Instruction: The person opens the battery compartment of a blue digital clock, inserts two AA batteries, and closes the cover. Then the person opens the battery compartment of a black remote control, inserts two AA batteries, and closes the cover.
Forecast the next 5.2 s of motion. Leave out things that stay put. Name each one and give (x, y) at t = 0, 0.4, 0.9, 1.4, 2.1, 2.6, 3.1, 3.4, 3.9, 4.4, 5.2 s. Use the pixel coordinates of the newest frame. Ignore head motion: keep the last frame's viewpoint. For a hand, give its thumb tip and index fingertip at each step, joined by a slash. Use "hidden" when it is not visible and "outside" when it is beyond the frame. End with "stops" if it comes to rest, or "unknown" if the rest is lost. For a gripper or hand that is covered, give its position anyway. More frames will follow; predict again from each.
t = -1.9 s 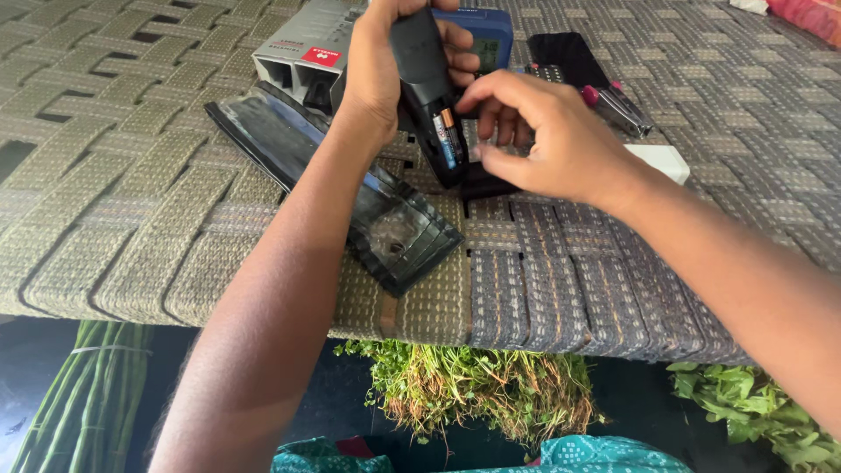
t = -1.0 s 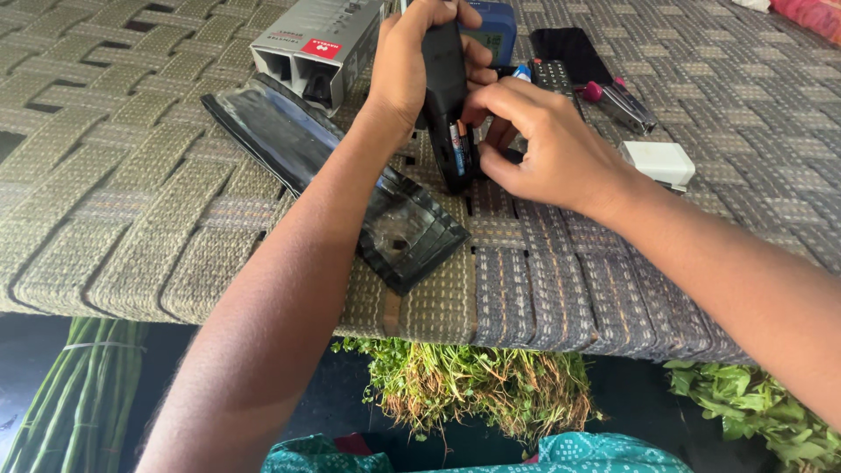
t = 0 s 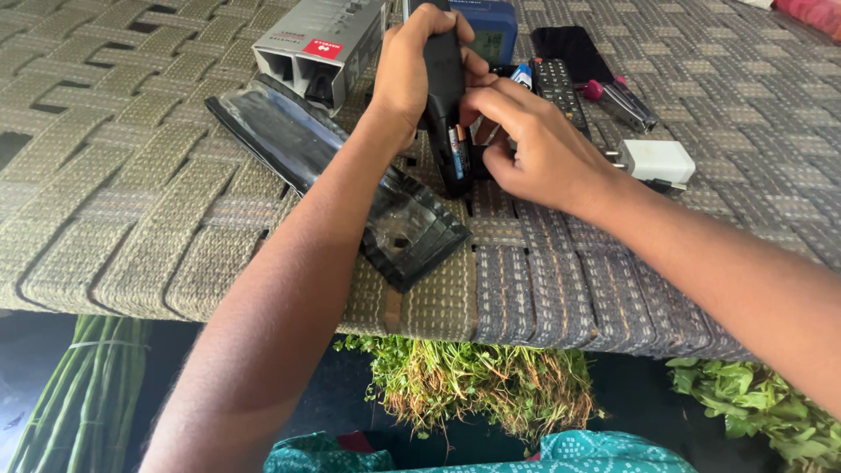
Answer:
blue and silver battery: (456, 154) (458, 153) (454, 149) (453, 143) (454, 137) (446, 145) (457, 149) (461, 151) (459, 149) (461, 157) (493, 196)
black and copper battery: (465, 146) (472, 149) (472, 193) stops
left hand: (440, 16)/(466, 39) (440, 15)/(467, 41) (435, 13)/(458, 36) (430, 10)/(452, 33) (433, 11)/(455, 36) (430, 8)/(449, 30) (440, 14)/(460, 37) (446, 17)/(465, 41) (440, 15)/(460, 38) (447, 14)/(465, 41) (438, 14)/(459, 36)
right hand: (496, 143)/(465, 111) (494, 136)/(477, 123) (471, 164)/(479, 146) (469, 170)/(463, 136) (469, 169)/(464, 145) (483, 126)/(480, 117) (470, 139)/(462, 119) (488, 126)/(465, 115) (479, 173)/(464, 125) (473, 169)/(462, 130) (502, 209)/(493, 187)

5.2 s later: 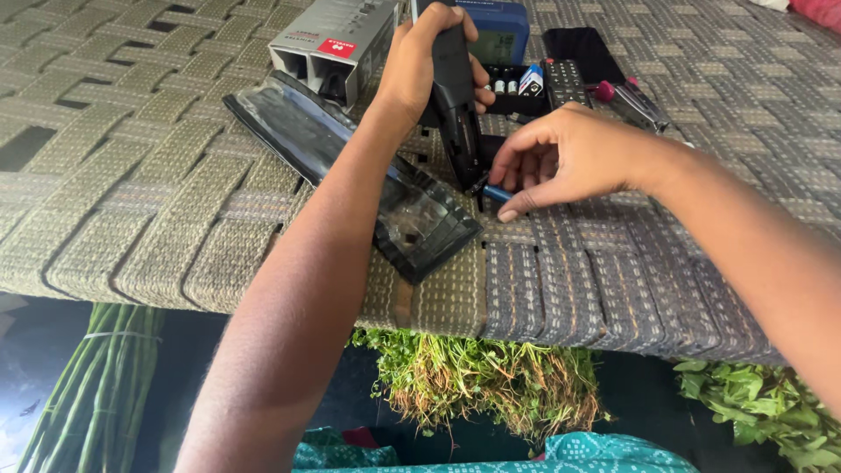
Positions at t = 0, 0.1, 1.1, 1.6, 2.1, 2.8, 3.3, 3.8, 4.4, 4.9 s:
black remote control with blue buttons: (455, 95) (455, 95) (465, 91) (462, 93) (461, 93) (455, 84) (455, 83) (460, 82) (477, 77) (423, 43)
blue and silver battery: (499, 194) (495, 203) (479, 136) (477, 141) (475, 140) (468, 125) (476, 132) (479, 118) (489, 116) (449, 69)
black and copper battery: (477, 187) (477, 187) (477, 187) (477, 187) (477, 187) (478, 158) (484, 128) (474, 136) (476, 123) (443, 77)
left hand: (447, 12)/(468, 34) (459, 20)/(474, 39) (481, 67)/(485, 80) (477, 69)/(475, 89) (476, 69)/(479, 90) (484, 46)/(480, 74) (476, 47)/(475, 72) (481, 57)/(482, 76) (491, 41)/(488, 62) outside/(416, 8)
right hand: (508, 207)/(499, 186) (512, 214)/(494, 193) (487, 140)/(486, 111) (495, 142)/(479, 118) (498, 161)/(479, 142) (498, 168)/(493, 149) (489, 137)/(504, 131) (477, 159)/(486, 147) (483, 150)/(509, 88) (507, 167)/(504, 123)

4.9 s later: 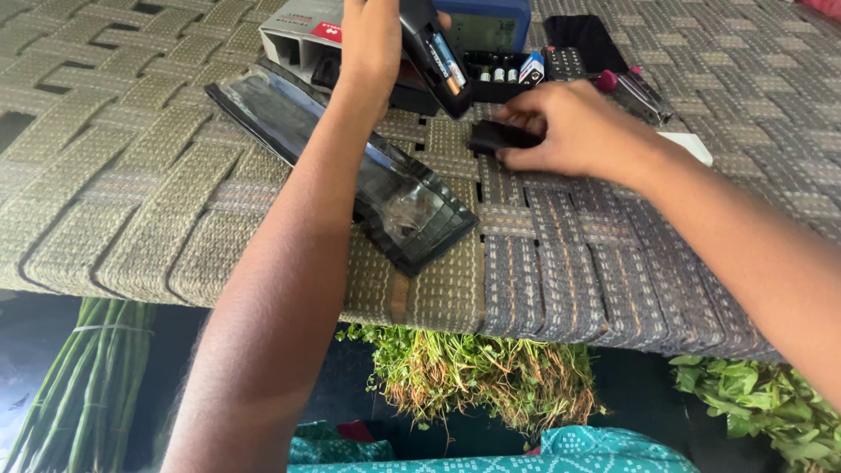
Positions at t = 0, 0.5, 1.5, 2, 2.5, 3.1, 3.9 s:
black remote control with blue buttons: (423, 33) (471, 52) (484, 57) (488, 64) (463, 69) (547, 67) (548, 75)
black battery cover: (503, 137) (505, 93) (504, 101) (508, 112) (475, 115) hidden hidden
left hand: outside outside/(471, 12) outside/(489, 15) (486, 8)/(505, 20) (460, 6)/(479, 12) outside outside
right hand: (508, 161)/(506, 116) (500, 120)/(514, 64) (509, 106)/(507, 53) (517, 93)/(503, 83) (480, 150)/(465, 121) (548, 81)/(515, 65) (554, 95)/(499, 94)

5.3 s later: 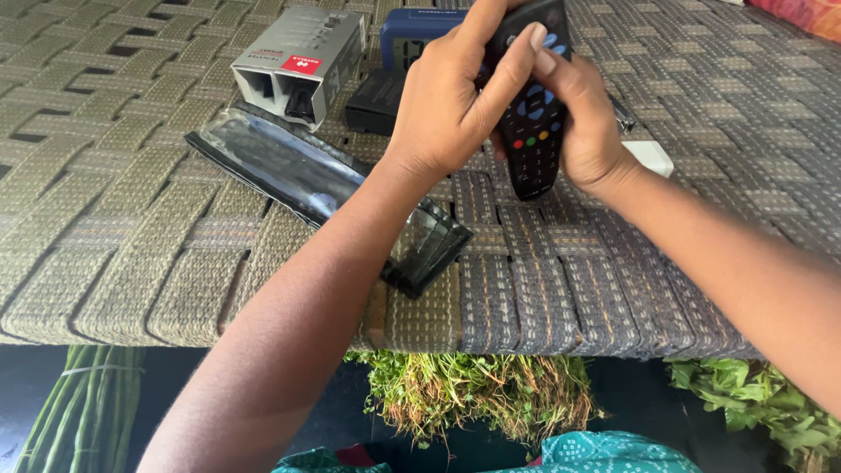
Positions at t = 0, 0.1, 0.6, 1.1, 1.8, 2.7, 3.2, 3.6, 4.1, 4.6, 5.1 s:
black remote control with blue buttons: (532, 100) (530, 102) (488, 117) (505, 93) (622, 62) (521, 101) (498, 130) (501, 129) (504, 106) (496, 75) (493, 46)
clear plastic remote sleeve with black edging: (326, 192) (326, 192) (326, 192) (356, 147) (519, 37) (362, 31) (398, 51) (414, 57) (418, 37) (405, 44) (442, 27)
left hand: (533, 39)/outside (530, 41)/(524, 4) outside/(432, 20) outside/(388, 20) (458, 33)/(431, 25) outside outside outside (389, 7)/(403, 16) (407, 24)/(424, 34) outside
right hand: (548, 43)/(502, 91) (541, 51)/(502, 93) (461, 174)/(477, 137) (479, 164)/(485, 117) outside (500, 148)/(504, 140) (499, 194)/(501, 163) (493, 189)/(492, 164) (498, 116)/(482, 115) outside/(538, 44) outside/(531, 26)

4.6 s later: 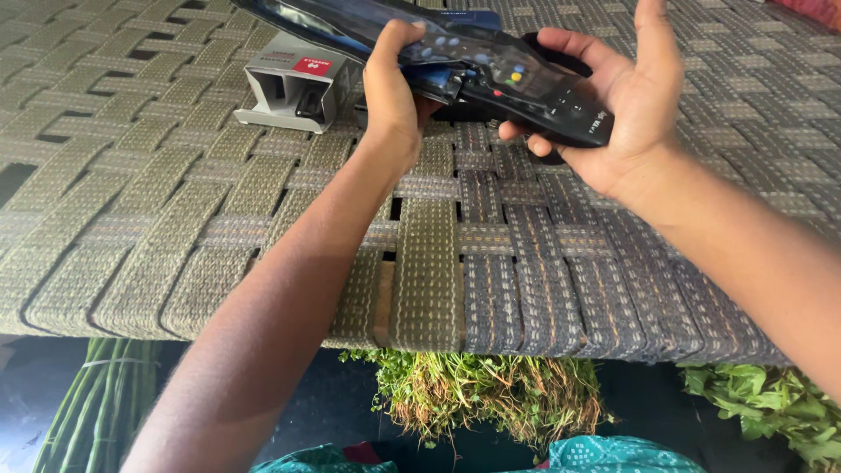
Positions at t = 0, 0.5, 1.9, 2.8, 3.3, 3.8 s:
black remote control with blue buttons: (499, 76) (496, 46) (468, 50) (452, 37) (461, 45) (564, 25)
clear plastic remote sleeve with black edging: (407, 46) (444, 28) (512, 99) (452, 39) (470, 49) (564, 25)
left hand: (410, 26)/(428, 36) outside (490, 45)/(506, 53) (445, 14)/(528, 29) (506, 56)/(555, 96) outside/(218, 12)
right hand: outside/(542, 45) outside/(534, 26) (500, 73)/(538, 22) (549, 50)/(575, 18) (558, 50)/(579, 28) (604, 34)/(613, 17)

